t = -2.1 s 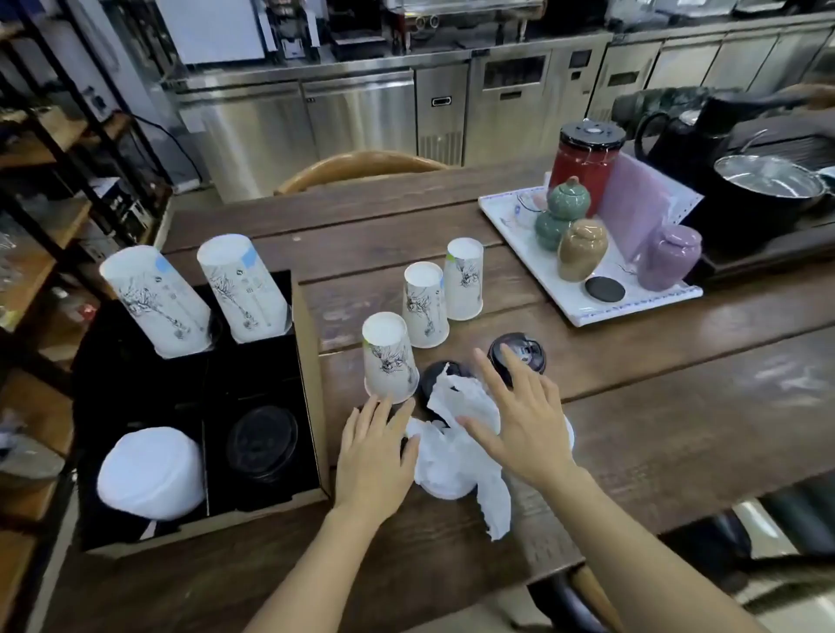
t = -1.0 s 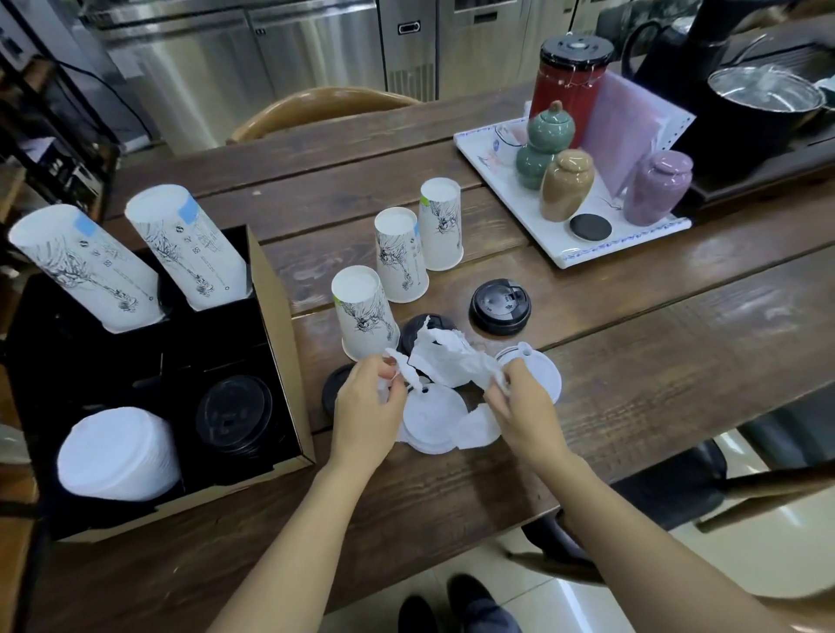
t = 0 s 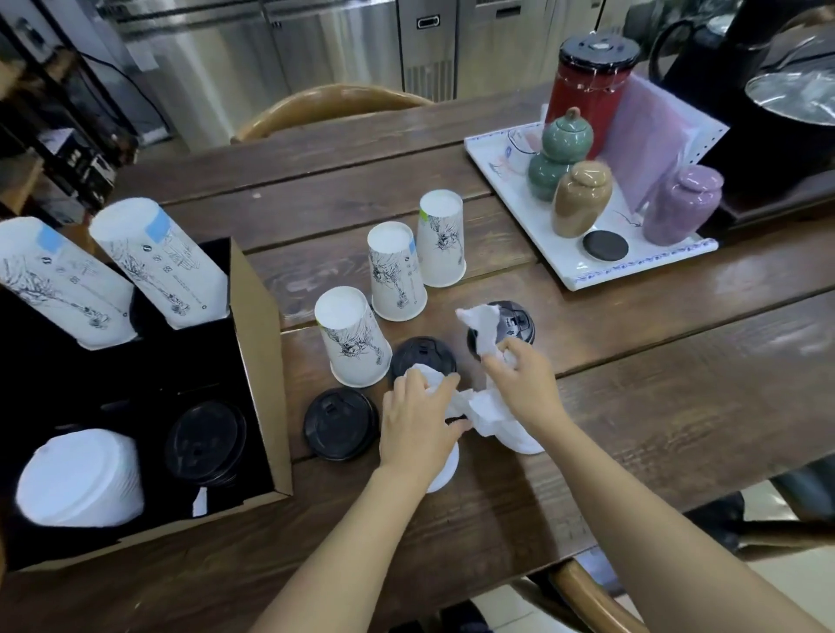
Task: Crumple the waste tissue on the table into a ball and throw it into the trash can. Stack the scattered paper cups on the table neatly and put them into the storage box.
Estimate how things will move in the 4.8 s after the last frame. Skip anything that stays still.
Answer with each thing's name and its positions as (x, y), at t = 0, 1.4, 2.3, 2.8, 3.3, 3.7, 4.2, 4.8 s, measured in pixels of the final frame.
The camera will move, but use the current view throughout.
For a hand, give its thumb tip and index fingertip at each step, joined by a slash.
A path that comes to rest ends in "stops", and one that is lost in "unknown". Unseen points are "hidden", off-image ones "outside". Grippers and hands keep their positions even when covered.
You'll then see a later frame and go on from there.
small white tissue: (437, 386) outside outside outside outside outside hidden hidden
long white tissue: (488, 359) outside outside outside outside outside hidden hidden
left hand: (470, 410)/(455, 366) outside outside outside outside outside outside (236, 471)/(173, 397)
right hand: (486, 355)/(497, 373) outside outside outside outside outside outside (269, 494)/(264, 333)

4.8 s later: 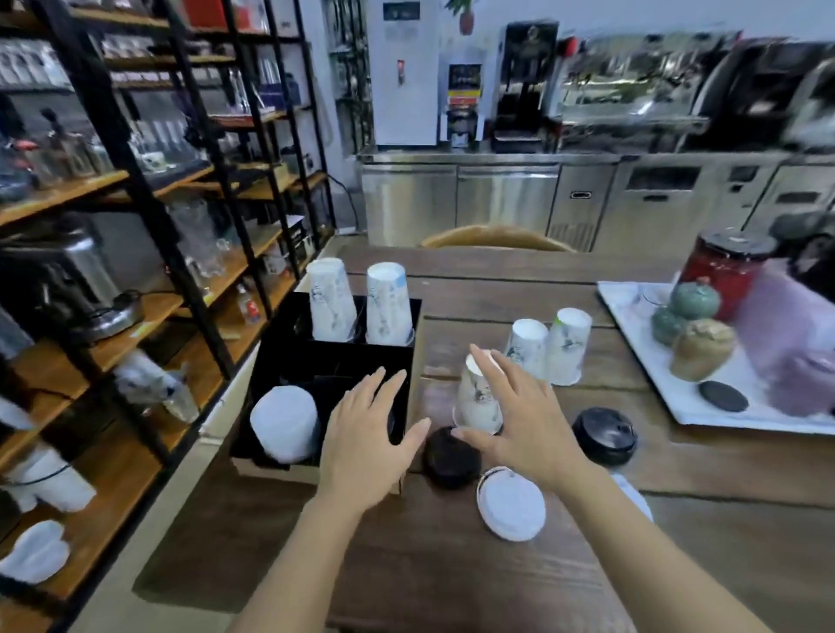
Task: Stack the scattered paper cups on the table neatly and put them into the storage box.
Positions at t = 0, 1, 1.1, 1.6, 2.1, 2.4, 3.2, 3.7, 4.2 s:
white printed paper cup with green mark: (479, 395) (487, 376) (486, 371) (511, 274) (547, 288) (532, 341) (543, 307) (603, 265) (575, 338)
white printed paper cup with blue mark: (526, 347) (526, 347) (526, 347) (526, 347) (526, 347) (526, 347) (530, 327) hidden hidden
white printed paper cup with green mark: (566, 346) (566, 346) (566, 346) (566, 346) (566, 346) (566, 346) (566, 346) (566, 346) (559, 371)
left hand: (429, 414)/(404, 363) (498, 370)/(484, 352) (499, 365)/(488, 351) (517, 264)/(512, 253) (553, 269)/(558, 265) (537, 333)/(538, 325) (521, 295)/(538, 298) (584, 249)/(593, 261) (557, 322)/(564, 330)
right hand: (454, 427)/(473, 340) (478, 377)/(499, 342) (477, 373)/(490, 344) (501, 282)/(522, 261) (530, 292)/(563, 281) (522, 342)/(544, 332) (521, 318)/(547, 277) (573, 281)/(616, 248) (556, 351)/(574, 324)

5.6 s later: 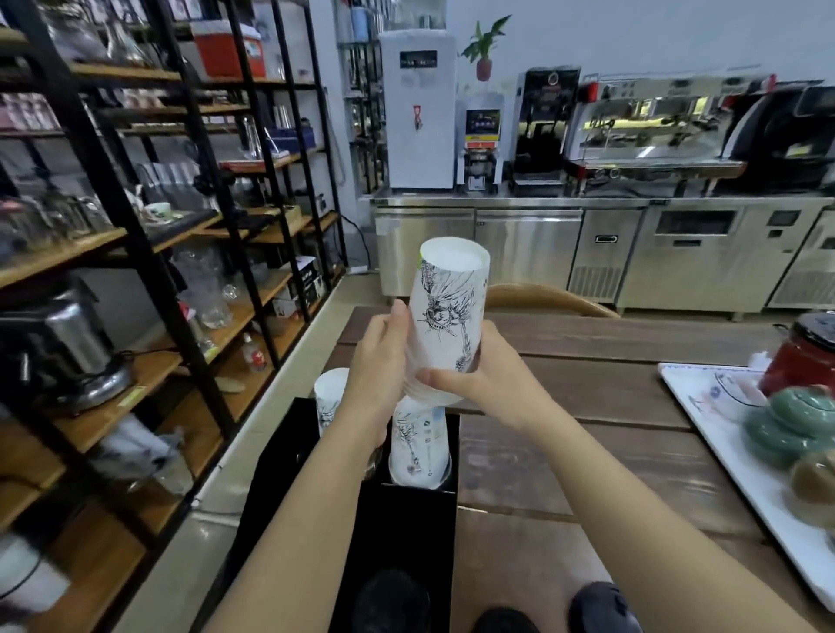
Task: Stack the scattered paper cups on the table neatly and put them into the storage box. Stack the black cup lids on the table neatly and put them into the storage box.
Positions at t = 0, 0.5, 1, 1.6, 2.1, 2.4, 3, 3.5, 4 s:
white printed paper cup with green mark: (447, 313) (416, 402) (423, 416) (423, 426) stops
black cup lid: (504, 623) (504, 623) (504, 623) (504, 623) (504, 623) outside (580, 570) (608, 609) (606, 620)
black cup lid: (603, 611) (603, 611) (603, 611) (603, 611) (603, 611) (603, 611) (603, 611) (603, 611) outside
left hand: (406, 293)/(430, 311) (385, 364)/(405, 396) (387, 397)/(401, 417) (482, 483)/(459, 432) outside/(465, 594) outside/(477, 609) (582, 573)/(530, 536) (604, 596)/(568, 573) (604, 607)/(587, 600)
right hand: (415, 377)/(423, 332) (400, 450)/(426, 409) (405, 464)/(430, 423) (483, 482)/(506, 435) outside/(525, 576) outside/(522, 600) (606, 561)/(602, 537) (630, 599)/(626, 589) (621, 604)/outside

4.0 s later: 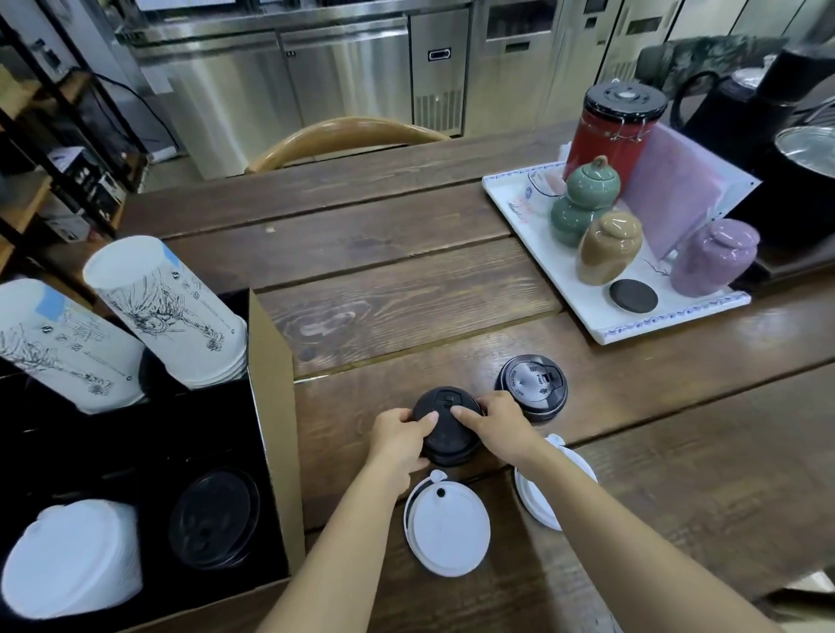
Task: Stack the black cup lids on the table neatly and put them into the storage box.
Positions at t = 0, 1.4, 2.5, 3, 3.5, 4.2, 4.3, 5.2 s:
black cup lid: (446, 420) (586, 348) (548, 320) (521, 333) (510, 363) (505, 370) (497, 365) (190, 387)
black cup lid: (449, 450) (567, 379) (518, 348) (509, 368) hidden hidden hidden hidden
black cup lid: (532, 386) (532, 386) (532, 386) (532, 386) (532, 386) (503, 399) (496, 396) hidden
left hand: (434, 414)/(425, 413) (540, 401)/(529, 340) (531, 283)/(530, 313) (516, 318)/(503, 329) (496, 353)/(485, 354) (506, 370)/(488, 363) (495, 362)/(480, 360) (154, 372)/(165, 363)
right hand: (448, 406)/(467, 431) (600, 344)/(585, 340) (566, 313)/(542, 304) (539, 325)/(532, 328) (522, 351)/(524, 359) (503, 371)/(518, 365) (497, 366)/(509, 357) (198, 363)/(225, 356)

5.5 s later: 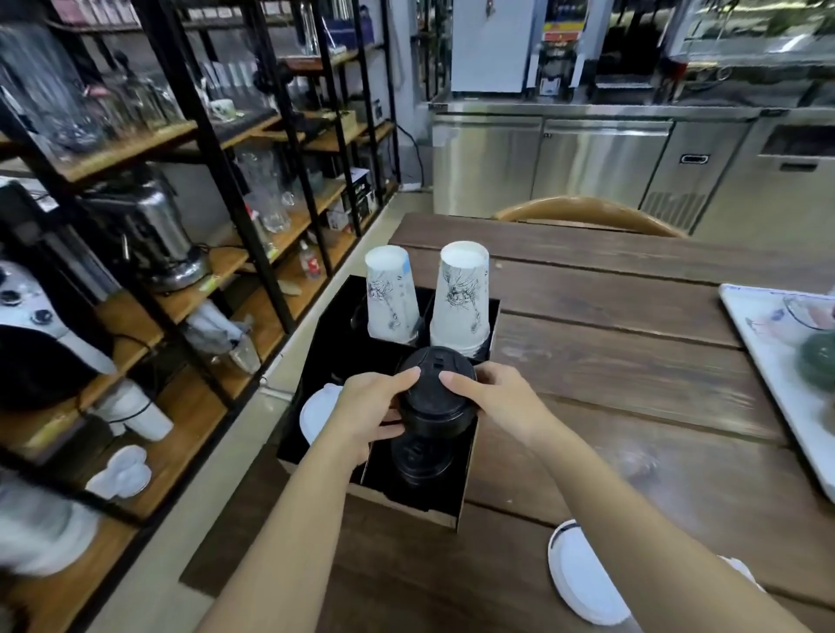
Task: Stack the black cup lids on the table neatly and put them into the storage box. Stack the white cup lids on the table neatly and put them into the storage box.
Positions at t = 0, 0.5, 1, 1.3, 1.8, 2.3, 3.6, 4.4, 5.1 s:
black cup lid: (436, 385) (413, 425) (419, 427) stops
white cup lid: (587, 576) (587, 576) (587, 576) (587, 576) (587, 576) (584, 571) (727, 603) (705, 537) (428, 381)
white cup lid: (740, 573) (740, 573) (740, 573) (740, 573) (740, 573) (740, 573) outside (689, 574) (426, 418)
left hand: (420, 368)/(421, 382) (397, 409)/(401, 424) (405, 411)/(401, 423) (406, 393)/(389, 387) (598, 518)/(548, 440) (608, 600)/(552, 534) (712, 580)/(697, 558) (688, 528)/(653, 508) (404, 364)/(399, 361)
right hand: (436, 374)/(444, 384) (417, 414)/(439, 430) (424, 416)/(434, 386) (446, 395)/(466, 366) (580, 503)/(605, 453) (595, 581)/(616, 564) (751, 599)/(754, 616) (719, 521)/(713, 513) (448, 364)/(454, 357)

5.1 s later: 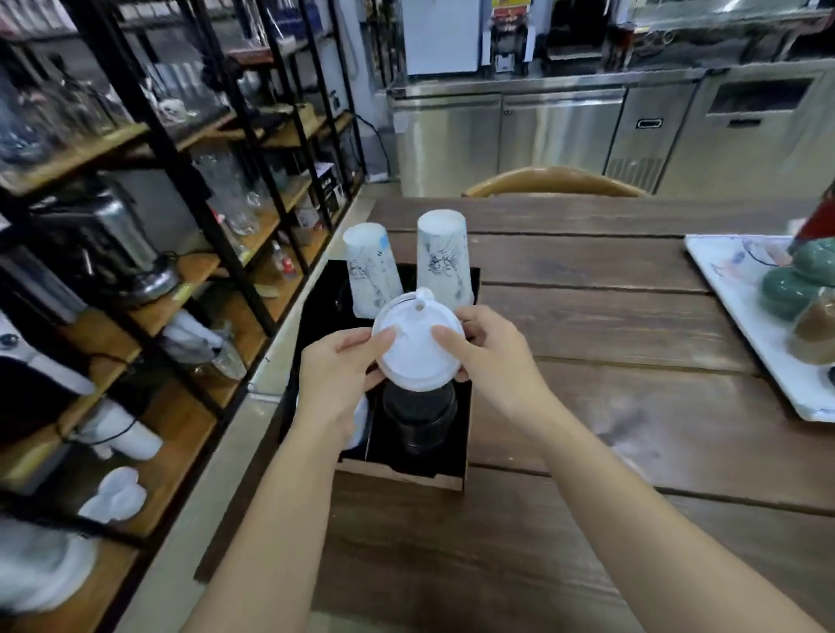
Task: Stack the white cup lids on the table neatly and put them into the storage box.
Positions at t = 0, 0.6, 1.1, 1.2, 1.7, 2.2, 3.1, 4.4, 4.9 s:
white printed paper cup with green mark: (444, 258) (444, 258) (444, 258) (444, 258) (444, 258) (444, 258) (439, 261) (427, 254) (427, 254)
white cup lid: (417, 341) (294, 367) (299, 379) (297, 377) (301, 371) stops
left hand: (392, 330)/(386, 329) (289, 364)/(281, 371) (304, 378)/(293, 391) (304, 377)/(297, 392) (291, 363)/(289, 368) (385, 238)/(393, 230) (414, 223)/(424, 219) (334, 242)/(361, 242) (322, 253)/(335, 256)
right hand: (435, 323)/(440, 318) (324, 358)/(333, 356) (342, 370)/(352, 379) (345, 367)/(352, 371) (341, 349)/(356, 353) (435, 273)/(454, 249) (424, 301)/(453, 238) (356, 315)/(370, 253) (386, 299)/(388, 271)

